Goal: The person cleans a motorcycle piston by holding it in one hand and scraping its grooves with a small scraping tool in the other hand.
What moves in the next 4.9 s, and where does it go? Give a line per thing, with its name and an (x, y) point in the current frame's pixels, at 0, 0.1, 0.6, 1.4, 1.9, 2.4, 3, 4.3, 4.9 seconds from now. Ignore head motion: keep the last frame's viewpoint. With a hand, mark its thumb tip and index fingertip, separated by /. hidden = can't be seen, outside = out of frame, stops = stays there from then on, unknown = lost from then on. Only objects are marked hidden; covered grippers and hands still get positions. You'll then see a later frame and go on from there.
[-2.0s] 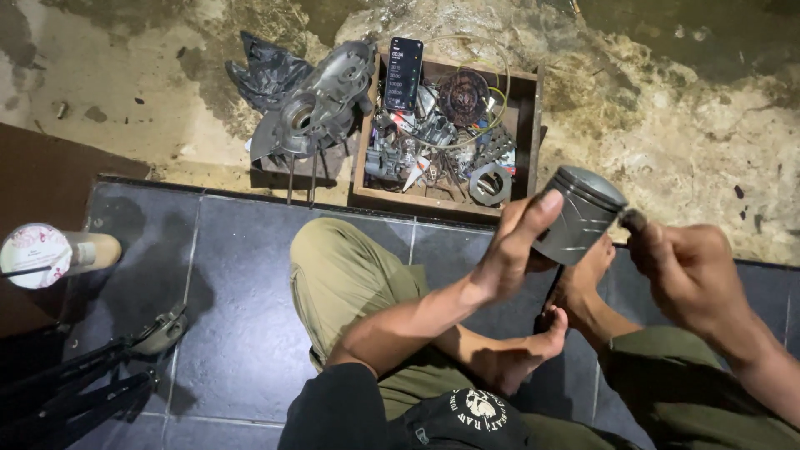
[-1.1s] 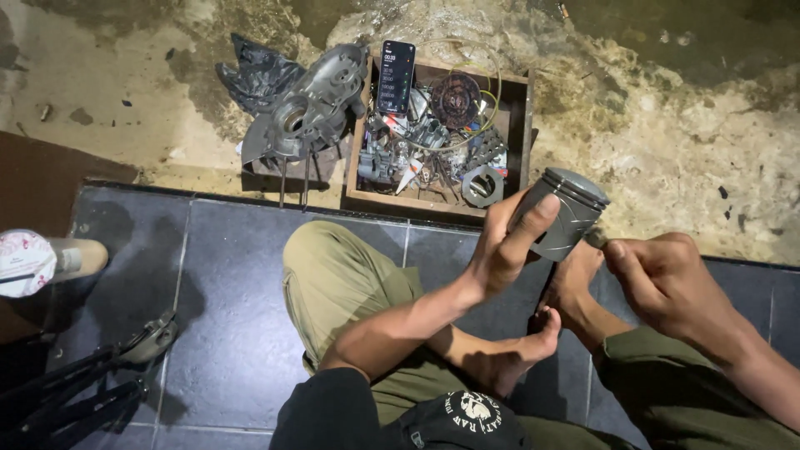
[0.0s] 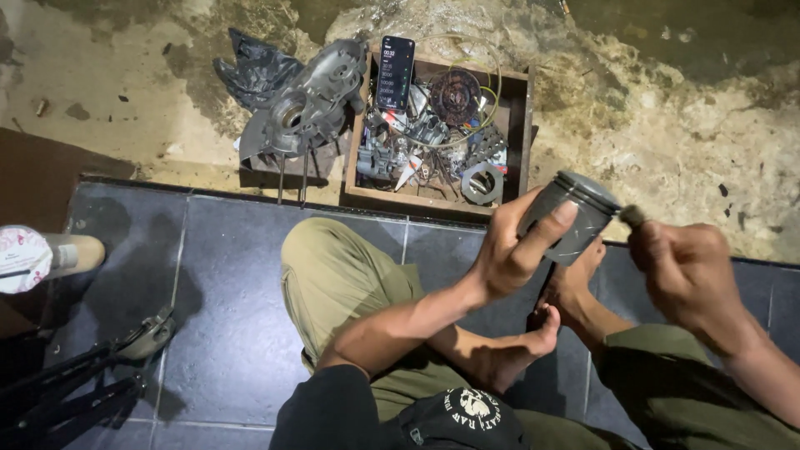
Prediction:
small dark scraping tool: (634, 217) (627, 223) (605, 231) (595, 238) (596, 240) (612, 232) (588, 244) (589, 244) (616, 228)
left hand: (567, 208)/(574, 222) (567, 208)/(561, 231) (554, 203)/(546, 230) (552, 201)/(539, 228) (554, 200)/(540, 227) (556, 204)/(548, 229) (546, 200)/(533, 227) (547, 199)/(535, 229) (551, 210)/(563, 230)
right hand: (647, 226)/(665, 276) (637, 233)/(656, 286) (614, 242)/(645, 289) (610, 246)/(644, 287) (607, 248)/(643, 292) (627, 242)/(656, 287) (600, 251)/(634, 294) (598, 255)/(632, 299) (628, 236)/(664, 285)

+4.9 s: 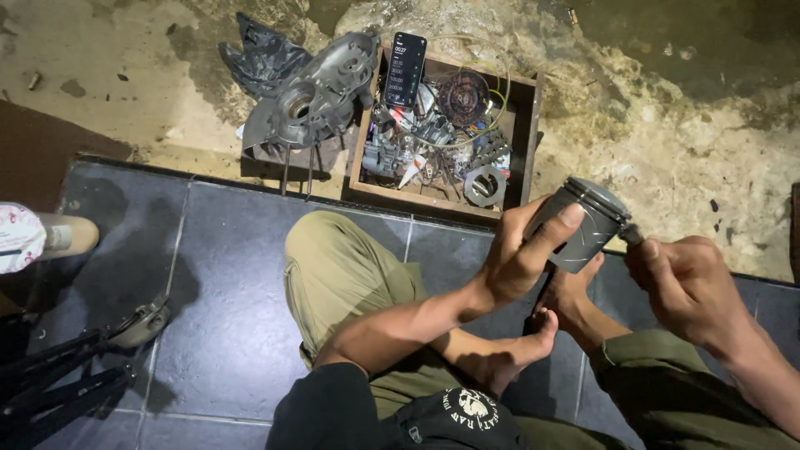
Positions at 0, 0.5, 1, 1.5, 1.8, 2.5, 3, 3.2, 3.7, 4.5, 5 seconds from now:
grey metal piston: (579, 224) (584, 218) (580, 216) (579, 217) (569, 214) (579, 220) (582, 218) (573, 214) (571, 210) (570, 209) (575, 215)
small dark scraping tool: (631, 235) (599, 256) (589, 259) (605, 248) (593, 254) (630, 234) (634, 234) (602, 253) (600, 250) (590, 253) (595, 256)
left hand: (576, 213)/(582, 234) (580, 204)/(568, 235) (573, 201)/(561, 232) (571, 203)/(555, 232) (561, 203)/(548, 230) (572, 210)/(585, 226) (576, 209)/(585, 222) (564, 204)/(560, 229) (567, 201)/(563, 223) (568, 198)/(566, 220) (569, 203)/(559, 229)
right hand: (644, 244)/(675, 293) (604, 262)/(639, 305) (600, 269)/(643, 313) (611, 260)/(648, 304) (603, 261)/(633, 307) (646, 240)/(671, 292) (650, 238)/(668, 291) (613, 262)/(645, 304) (608, 259)/(636, 304) (603, 263)/(639, 303) (606, 264)/(646, 306)

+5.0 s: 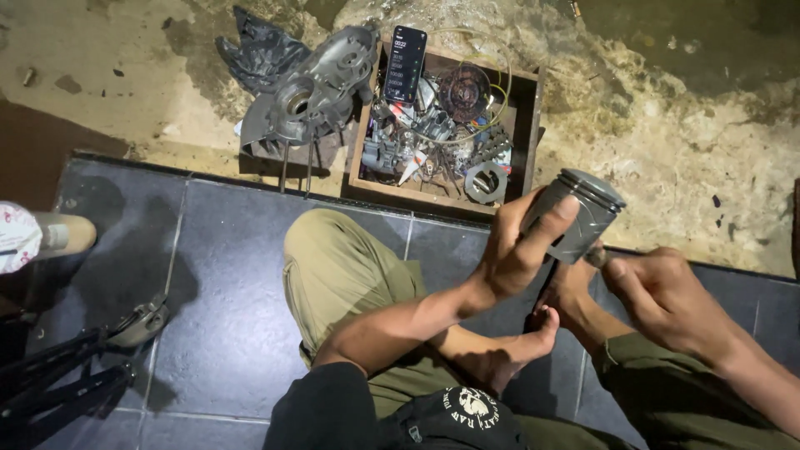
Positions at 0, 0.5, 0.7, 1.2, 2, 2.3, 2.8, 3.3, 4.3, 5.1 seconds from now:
small dark scraping tool: (595, 256) (594, 255) (627, 237) (633, 223) (631, 225) (624, 239) (642, 228) (630, 230) (608, 244) (606, 241)
left hand: (568, 204)/(559, 231) (568, 205)/(575, 224) (577, 209)/(573, 233) (576, 203)/(571, 224) (576, 200)/(576, 223) (576, 206)/(579, 226) (579, 207)/(586, 216) (576, 204)/(583, 214) (569, 203)/(573, 220) (570, 198)/(545, 229)
right hand: (607, 264)/(646, 306) (605, 267)/(636, 316) (630, 248)/(658, 304) (642, 229)/(668, 283) (646, 232)/(670, 288) (635, 247)/(664, 299) (654, 235)/(672, 289) (643, 239)/(666, 290) (619, 255)/(645, 301) (612, 251)/(641, 301)

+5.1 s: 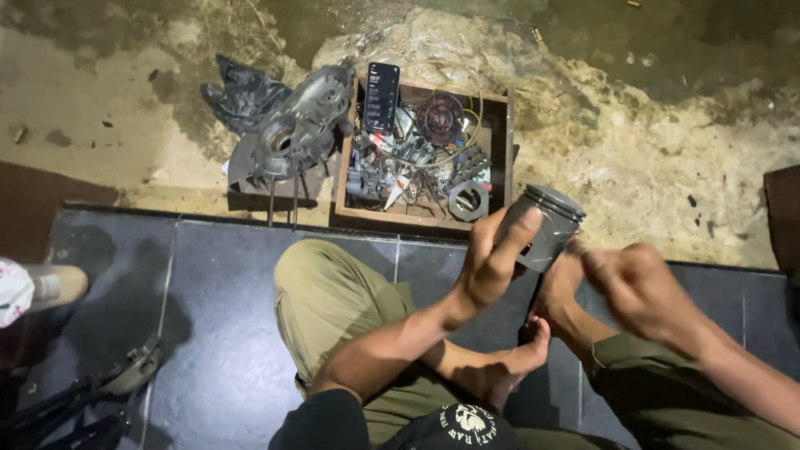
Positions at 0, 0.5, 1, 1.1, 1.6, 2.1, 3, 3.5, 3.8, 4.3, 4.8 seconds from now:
grey metal piston: (541, 228) (539, 208) (554, 195) (568, 199) (575, 194) (568, 194) (558, 193) (558, 197) (552, 196) stops
small dark scraping tool: (578, 249) (564, 236) (570, 234) (607, 207) (600, 223) (580, 243) (566, 239) (580, 230) (566, 234) (572, 232) (564, 247)
left hand: (534, 214)/(516, 243) (529, 194)/(510, 225) (543, 179)/(535, 210) (557, 183)/(564, 206) (569, 180)/(546, 213) (562, 178)/(541, 212) (551, 179)/(531, 210) (551, 183)/(529, 214) (543, 181)/(528, 210) (545, 185)/(528, 214) (546, 186)/(524, 218)
right hand: (583, 259)/(616, 304) (575, 245)/(612, 279) (583, 239)/(589, 268) (621, 215)/(646, 260) (611, 233)/(636, 274) (594, 252)/(619, 290) (583, 253)/(606, 291) (587, 241)/(611, 289) (575, 243)/(610, 286) (580, 241)/(610, 289) (579, 258)/(603, 294)

